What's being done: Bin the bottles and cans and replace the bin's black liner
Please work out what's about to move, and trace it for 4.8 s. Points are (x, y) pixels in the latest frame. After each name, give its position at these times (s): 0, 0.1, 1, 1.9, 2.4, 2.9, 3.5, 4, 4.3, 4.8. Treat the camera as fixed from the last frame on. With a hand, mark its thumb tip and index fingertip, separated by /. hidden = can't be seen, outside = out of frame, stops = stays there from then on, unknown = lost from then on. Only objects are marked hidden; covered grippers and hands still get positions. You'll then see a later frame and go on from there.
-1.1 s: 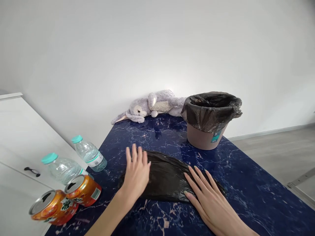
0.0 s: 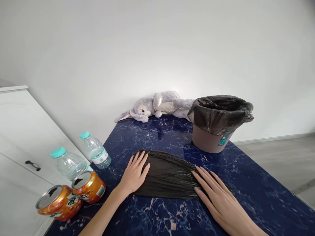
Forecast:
folded black trash bag: (170, 176) (170, 176) (167, 176) (169, 182) (169, 194) (171, 200) (164, 192) (166, 194) (166, 195) (175, 213)
left hand: (149, 166)/(149, 153) (149, 166)/(149, 153) (147, 165)/(149, 162) (190, 230)/(181, 184) outside/(205, 230) outside/(200, 230) (159, 217)/(157, 189) outside/(167, 198) outside/(168, 195) outside/(169, 222)
right hand: (199, 192)/(193, 172) (205, 189)/(201, 171) (177, 184)/(172, 176) unknown

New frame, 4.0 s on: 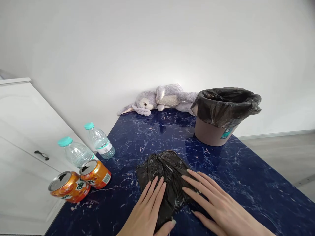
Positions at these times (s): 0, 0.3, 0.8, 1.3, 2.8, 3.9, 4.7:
folded black trash bag: (167, 182) (167, 182) (176, 197) (173, 184) (192, 167) (196, 172) (248, 163)
left hand: (169, 220)/(168, 185) (169, 219)/(169, 182) (148, 229)/(170, 206) (152, 176)/(154, 165) (145, 156)/(146, 156) (150, 162)/(151, 163) (150, 162)/(152, 164)
right hand: (194, 207)/(181, 188) (196, 195)/(190, 194) outside/(187, 208) (187, 171)/(187, 166) (188, 181)/(182, 163) (170, 203)/(171, 177) (231, 182)/(221, 170)

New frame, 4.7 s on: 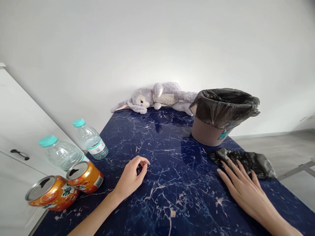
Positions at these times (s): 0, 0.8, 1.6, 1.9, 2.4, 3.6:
folded black trash bag: (244, 164) (244, 162) (228, 163) stops
small taupe waste bin: (217, 124) (217, 124) (217, 124) (217, 124) (214, 121) (195, 123)
black bin liner: (224, 106) (224, 106) (224, 106) (224, 106) (221, 102) (199, 105)
left hand: (147, 164)/(149, 166) (149, 164)/(150, 166) (148, 165)/(150, 167) (147, 165)/(149, 167) (149, 156)/(149, 159) (150, 145)/(150, 149)
right hand: (228, 183)/(217, 171) (225, 153)/(227, 146) (226, 147)/(224, 138) (230, 105)/(224, 95) (209, 94)/(206, 91) (194, 104)/(195, 109)

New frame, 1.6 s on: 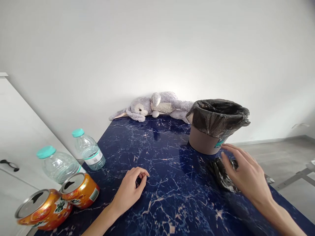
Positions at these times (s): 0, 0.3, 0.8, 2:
small taupe waste bin: (212, 132) (212, 132) (212, 129) (194, 130)
black bin liner: (218, 117) (218, 117) (216, 113) (197, 115)
left hand: (148, 176)/(149, 178) (147, 175)/(148, 178) (148, 166)/(148, 169) (150, 155)/(150, 158)
right hand: (224, 156)/(221, 147) (223, 119)/(217, 109) (204, 106)/(202, 103) (191, 115)/(192, 119)

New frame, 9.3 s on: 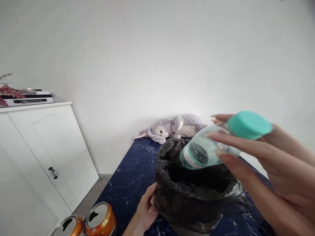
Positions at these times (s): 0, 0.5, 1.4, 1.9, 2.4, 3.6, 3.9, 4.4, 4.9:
small taupe waste bin: (197, 197) (195, 196) (192, 196) (199, 196) (206, 196) (195, 202) (192, 199) (198, 200) (204, 200)
clear bottle with teal cap: (217, 144) (200, 168) (198, 171) (204, 183) stops
orange soda can: (100, 221) (100, 221) (100, 221) (100, 221) (92, 230) (196, 141) (176, 170) stops
orange soda can: (68, 228) (68, 228) (68, 228) (68, 228) (68, 228) (68, 228) (68, 228) (68, 228) outside
right hand: (226, 156)/(204, 138) (205, 166)/(194, 171) (197, 170)/(217, 197) (197, 184)/(193, 190) outside/(93, 221) (196, 151)/(201, 122) (186, 148)/(188, 132) (159, 171)/(149, 170) outside

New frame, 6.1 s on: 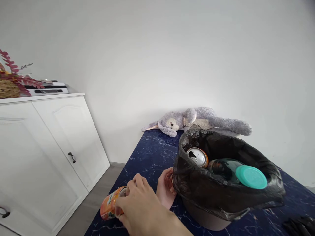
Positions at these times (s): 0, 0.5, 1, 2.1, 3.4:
small taupe waste bin: (221, 187) (217, 187) (213, 188) (199, 177) (228, 184)
black bin liner: (224, 178) (224, 178) (224, 178) (212, 171) hidden
orange soda can: (113, 204) (136, 170) (229, 124) (211, 144) (211, 144)
right hand: (122, 212)/(121, 217) (145, 180)/(134, 179) (252, 135)/(239, 127) unknown

